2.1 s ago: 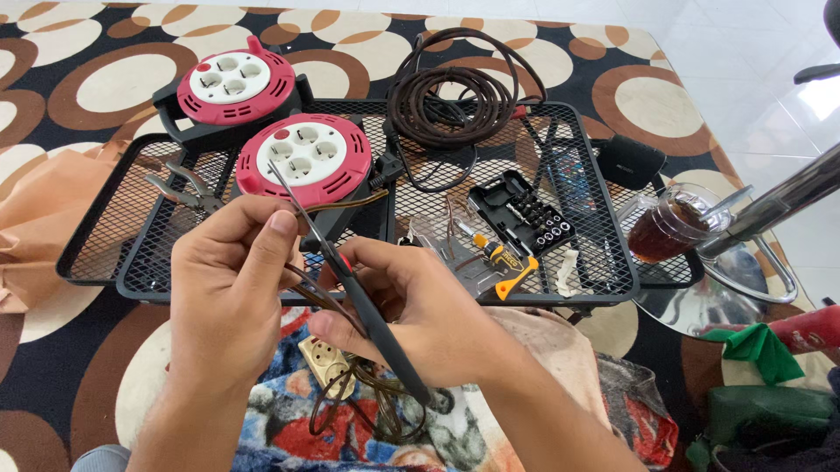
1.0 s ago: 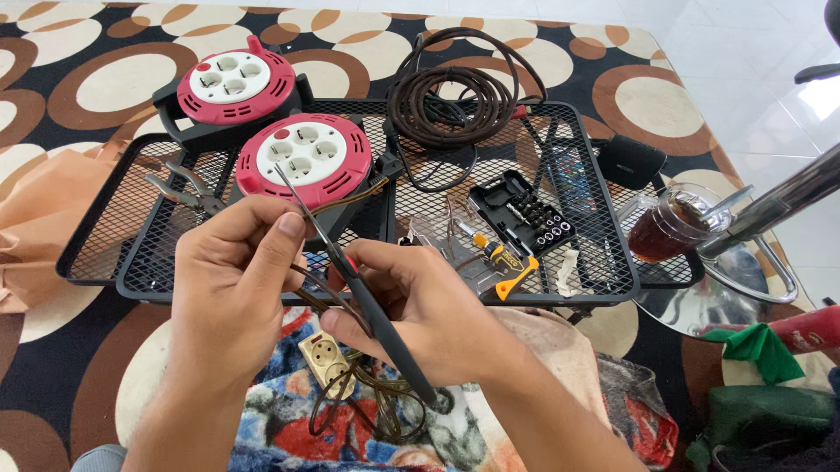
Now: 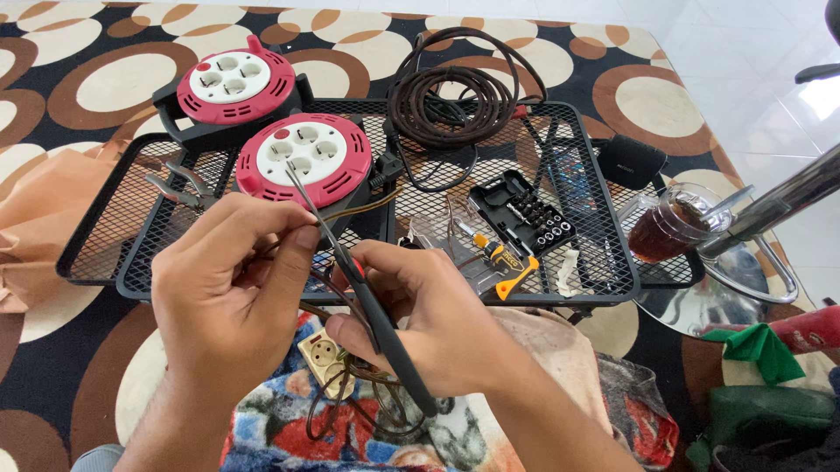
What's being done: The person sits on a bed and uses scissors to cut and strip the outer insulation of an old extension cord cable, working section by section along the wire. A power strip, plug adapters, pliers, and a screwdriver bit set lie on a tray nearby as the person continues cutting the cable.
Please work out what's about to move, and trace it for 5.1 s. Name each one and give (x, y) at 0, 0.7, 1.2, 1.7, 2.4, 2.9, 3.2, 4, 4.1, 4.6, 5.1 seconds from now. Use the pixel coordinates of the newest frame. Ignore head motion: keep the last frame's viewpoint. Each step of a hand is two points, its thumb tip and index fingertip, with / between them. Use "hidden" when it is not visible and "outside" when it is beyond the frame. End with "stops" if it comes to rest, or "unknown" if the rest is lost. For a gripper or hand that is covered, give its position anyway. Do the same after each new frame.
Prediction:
black-handled scissors: (358, 281) (358, 283) (358, 283) (362, 285) (369, 290) (370, 294) (369, 294) (366, 292) (366, 293) (374, 296) (377, 301)
left hand: (307, 228)/(300, 225) (307, 227)/(305, 228) (307, 227)/(307, 232) (312, 237)/(310, 233) (315, 235)/(306, 228) (307, 234)/(304, 233) (309, 233)/(308, 236) (312, 243)/(319, 251) (311, 243)/(319, 246) (301, 235)/(311, 237) (306, 242)/(309, 235)
right hand: (330, 329)/(346, 307) (329, 330)/(344, 304) (330, 329)/(344, 306) (331, 330)/(346, 306) (341, 337)/(358, 322) (342, 347)/(348, 319) (337, 349)/(348, 318) (343, 334)/(349, 304) (347, 336)/(349, 305) (356, 343)/(358, 316) (353, 349)/(362, 325)

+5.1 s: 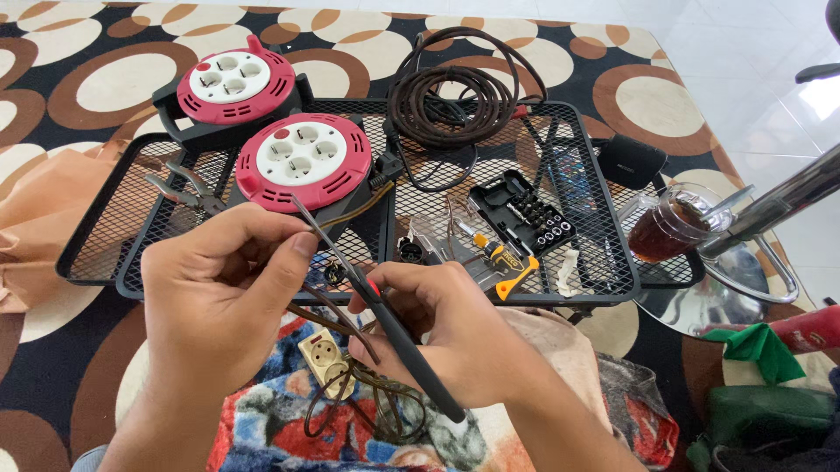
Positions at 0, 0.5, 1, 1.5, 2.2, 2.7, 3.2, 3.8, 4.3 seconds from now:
black-handled scissors: (377, 302) (376, 302) (379, 302) (382, 303) (383, 306) (450, 289) (451, 286) (434, 328) (393, 342)
thin brown extension cord cable: (335, 222) (337, 222) (341, 227) (342, 224) (328, 226) (276, 213) (277, 212) (319, 226) (323, 247)
left hand: (306, 242)/(308, 235) (310, 246)/(310, 235) (315, 246)/(314, 241) (312, 250)/(314, 246) (297, 254)/(313, 248) (268, 233)/(279, 226) (269, 234)/(281, 226) (299, 245)/(296, 235) (303, 266)/(297, 253)
right hand: (353, 349)/(362, 325) (353, 350)/(366, 326) (358, 351)/(367, 330) (378, 359)/(367, 339) (370, 362)/(361, 330) (423, 324)/(417, 271) (427, 326)/(431, 273) (409, 374)/(417, 311) (362, 401)/(386, 323)

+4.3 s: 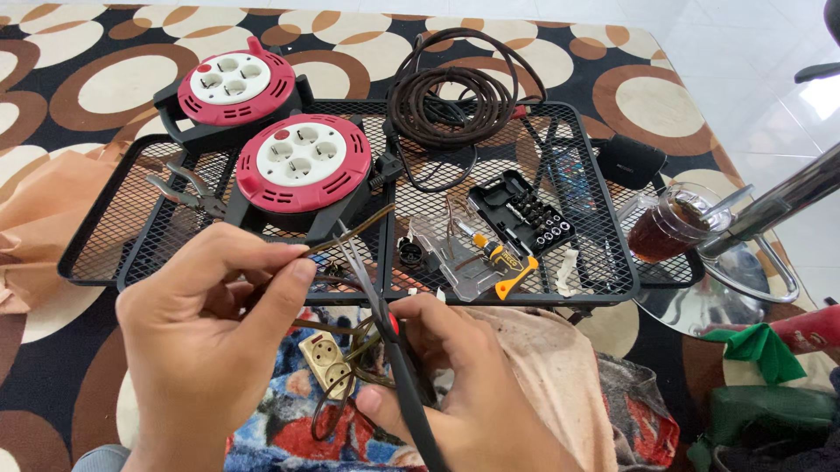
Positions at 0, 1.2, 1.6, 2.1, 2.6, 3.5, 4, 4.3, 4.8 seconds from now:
black-handled scissors: (392, 341) (381, 242) (377, 244) (377, 246) (377, 246) (377, 250) stops
thin brown extension cord cable: (323, 246) (357, 173) (356, 174) (355, 176) (355, 176) (352, 176) (352, 176) (353, 177) (355, 183)
left hand: (303, 266)/(297, 252) (341, 190)/(338, 185) (336, 193)/(335, 190) (335, 197)/(334, 191) (336, 200)/(335, 195) (330, 194)/(324, 186) (331, 196)/(328, 188) stops
right hand: (362, 400)/(386, 322) (356, 278)/(357, 237) (353, 283)/(344, 221) (357, 285)/(352, 223) (355, 293)/(349, 229) (356, 293)/(344, 227) (353, 293)/(345, 225) (353, 292)/(350, 231) (356, 296)/(348, 232)

